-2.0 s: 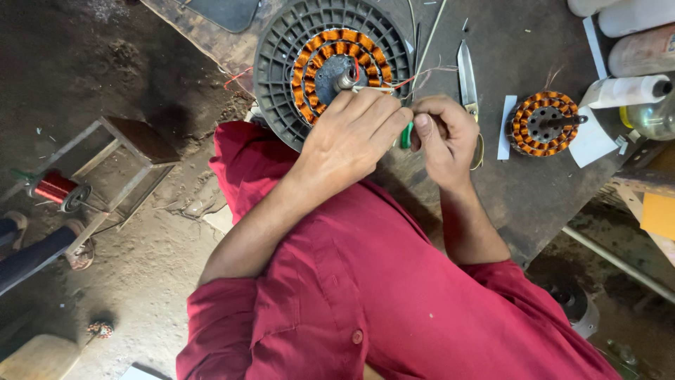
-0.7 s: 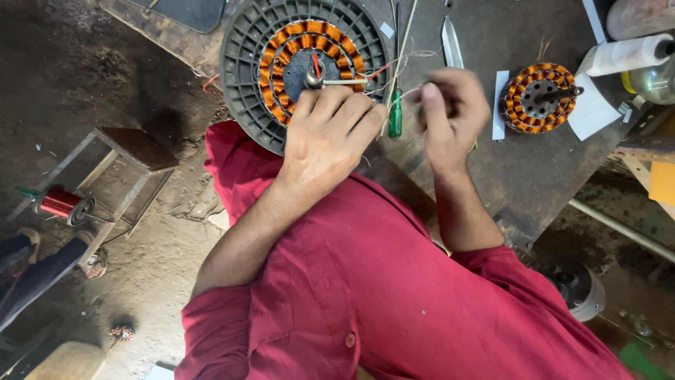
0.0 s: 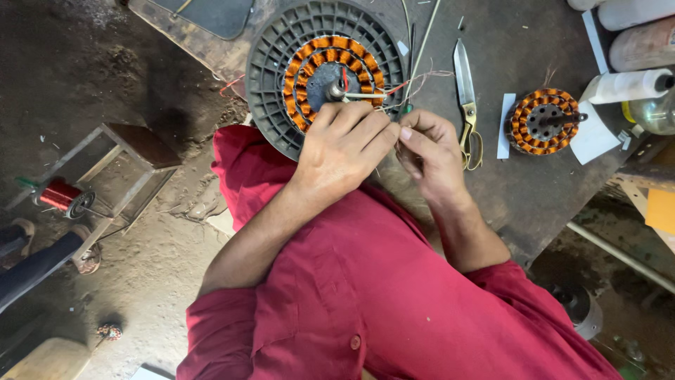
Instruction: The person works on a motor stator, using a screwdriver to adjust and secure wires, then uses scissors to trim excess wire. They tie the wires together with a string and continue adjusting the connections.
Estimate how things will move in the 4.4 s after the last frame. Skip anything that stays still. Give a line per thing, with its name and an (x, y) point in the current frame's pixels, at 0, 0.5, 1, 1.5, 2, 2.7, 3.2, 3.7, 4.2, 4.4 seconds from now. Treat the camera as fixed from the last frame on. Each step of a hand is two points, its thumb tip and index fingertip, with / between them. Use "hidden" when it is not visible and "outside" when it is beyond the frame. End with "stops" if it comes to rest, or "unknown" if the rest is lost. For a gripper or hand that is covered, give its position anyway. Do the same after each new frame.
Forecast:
large copper-wound stator with lead wires: (333, 85) (335, 87) (334, 84) (336, 88) (335, 86) (338, 87) (336, 73) (361, 57) (347, 75) (342, 78)
left hand: (385, 142)/(392, 125) (386, 144)/(396, 124) (387, 138)/(393, 123) (386, 143)/(396, 127) (385, 146)/(395, 127) (387, 146)/(397, 126) (389, 130)/(393, 123) (404, 118)/(415, 99) (396, 132)/(406, 117) (390, 135)/(402, 119)
right hand: (406, 129)/(403, 134) (406, 122)/(413, 123) (404, 126)/(400, 136) (405, 130)/(408, 131) (401, 141)/(416, 132) (403, 137)/(411, 134) (427, 123)/(437, 104) (421, 98)/(422, 83) (415, 112)/(416, 108) (412, 124)/(416, 115)

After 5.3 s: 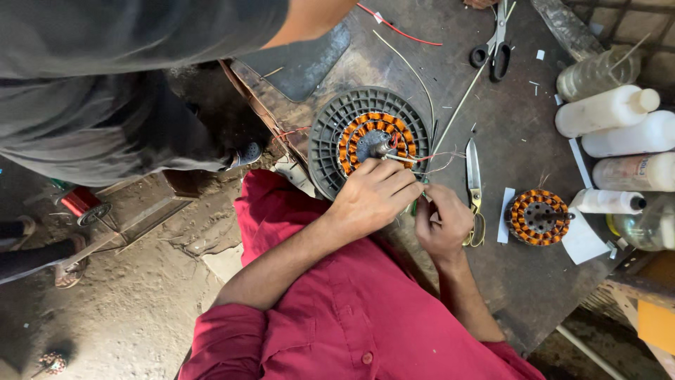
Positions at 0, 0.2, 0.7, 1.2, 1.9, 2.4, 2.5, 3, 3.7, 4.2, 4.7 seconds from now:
right hand: (425, 197)/(428, 189) (423, 192)/(428, 189) (416, 195)/(424, 191) (419, 194)/(411, 196) (421, 194)/(418, 194) (422, 190)/(430, 189) (420, 193)/(425, 191) (419, 199)/(427, 194) (414, 201)/(425, 199) (410, 204)/(417, 196) (409, 210)/(416, 201)

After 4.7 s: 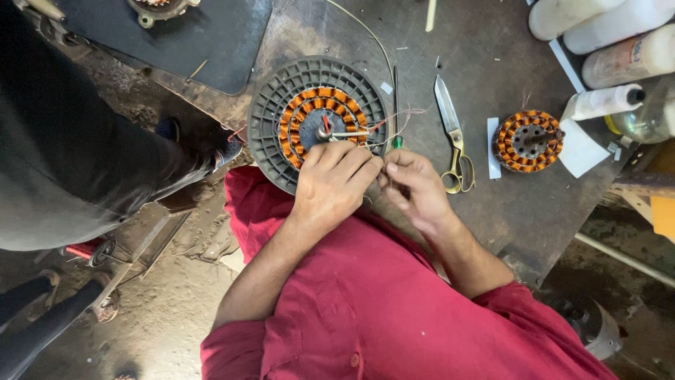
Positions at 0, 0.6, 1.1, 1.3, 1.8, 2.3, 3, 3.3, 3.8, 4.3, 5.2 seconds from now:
brass-handled scissors: (455, 136) (455, 136) (455, 136) (455, 136) (451, 138) (437, 182) (385, 176) (384, 175) (402, 196) (383, 180) (398, 184)
left hand: (366, 173)/(378, 160) (366, 172)/(378, 159) (365, 173)/(378, 158) (368, 173)/(382, 156) (378, 163)/(377, 158) (374, 161)/(374, 155) (368, 175)/(371, 169) (370, 172)/(373, 166) (370, 163)/(368, 160) (363, 173)/(369, 158) (363, 168)/(368, 160)
right hand: (382, 179)/(388, 167) (382, 178)/(383, 168) (396, 162)/(392, 169) (406, 170)/(400, 180) (454, 175)/(460, 158) (425, 204)/(438, 201) (373, 217)/(390, 181) (373, 220)/(388, 190) (395, 237)/(409, 215) (376, 225)/(395, 200) (390, 229)/(407, 213)

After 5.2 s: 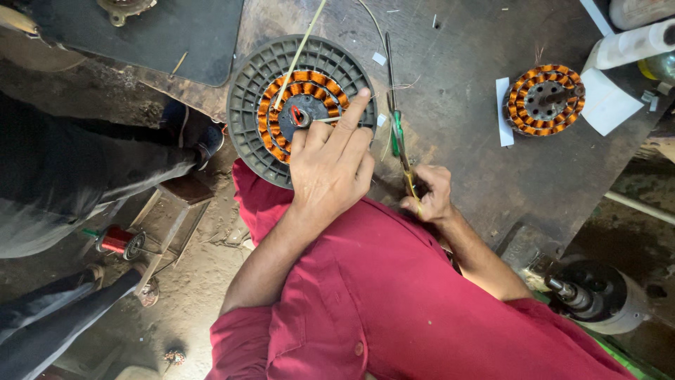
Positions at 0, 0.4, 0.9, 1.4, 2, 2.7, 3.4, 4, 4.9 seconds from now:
brass-handled scissors: (404, 158) (387, 138) (383, 126) (384, 126) (387, 123) (433, 126) (383, 157) (374, 140) (481, 112)
left hand: (359, 148)/(362, 139) (361, 149)/(361, 143) (364, 150)/(367, 145) (367, 151)/(370, 144) (378, 153)/(371, 128) (343, 136)/(342, 116) (354, 137)/(359, 125) (354, 144)/(357, 139) (350, 147)/(337, 128)
right hand: (400, 205)/(418, 187) (386, 186)/(393, 162) (383, 184)/(389, 165) (382, 188)/(379, 159) (383, 182)/(380, 161) (417, 169)/(414, 160) (377, 200)/(397, 171) (367, 195)/(399, 169) (466, 156)/(485, 150)

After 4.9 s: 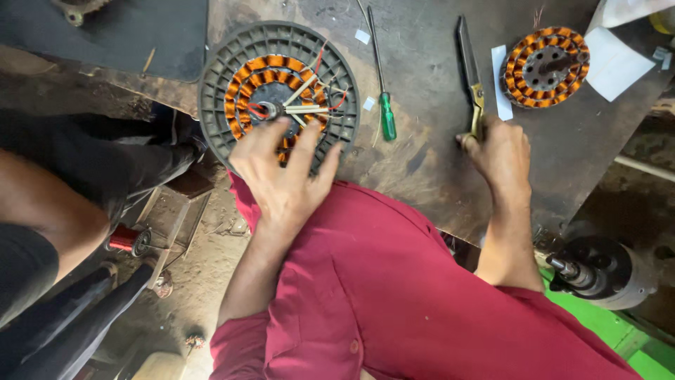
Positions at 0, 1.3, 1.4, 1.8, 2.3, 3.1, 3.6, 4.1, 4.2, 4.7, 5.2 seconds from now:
left hand: (333, 142)/(316, 125) (290, 170)/(302, 123) (303, 166)/(305, 128) (303, 149)/(297, 134) (278, 129)/(273, 120) (273, 130)/(266, 121) (279, 130)/(273, 122) (286, 146)/(293, 143) (286, 150)/(296, 144) (297, 153)/(298, 150) (298, 163)/(292, 155)
right hand: (461, 139)/(481, 131) (348, 161)/(332, 113) (339, 163)/(326, 137) (315, 133)/(318, 121) (304, 147)/(302, 130) (290, 150)/(290, 135) (294, 144)/(294, 133) (309, 152)/(313, 143) (312, 154)/(316, 145) (309, 157)/(318, 149) (306, 166)/(314, 151)

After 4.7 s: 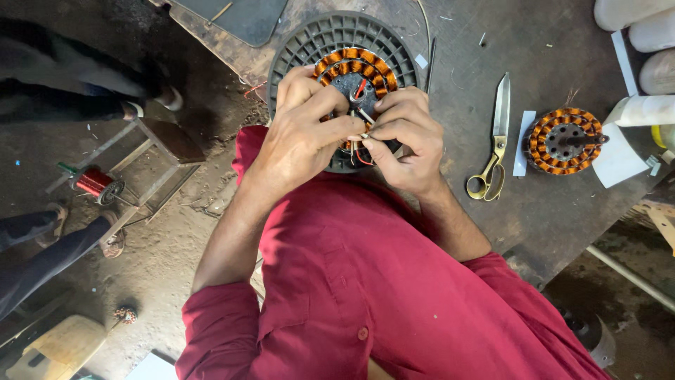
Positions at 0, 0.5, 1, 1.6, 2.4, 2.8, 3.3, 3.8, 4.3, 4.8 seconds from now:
left hand: (352, 133)/(358, 130) (354, 142)/(352, 132) (357, 139)/(347, 127) (341, 123)/(333, 78) (355, 157)/(359, 135) (341, 122)/(340, 112) (339, 117)/(338, 110) (342, 118)/(340, 110) (345, 117)/(341, 110) (347, 129)/(350, 125)
right hand: (362, 141)/(373, 137) (353, 149)/(368, 137) (353, 146)/(366, 135) (392, 141)/(413, 98) (368, 161)/(372, 145) (351, 137)/(354, 126) (340, 133)/(355, 121) (347, 129)/(357, 121) (348, 138)/(355, 124) (359, 142)/(362, 131)

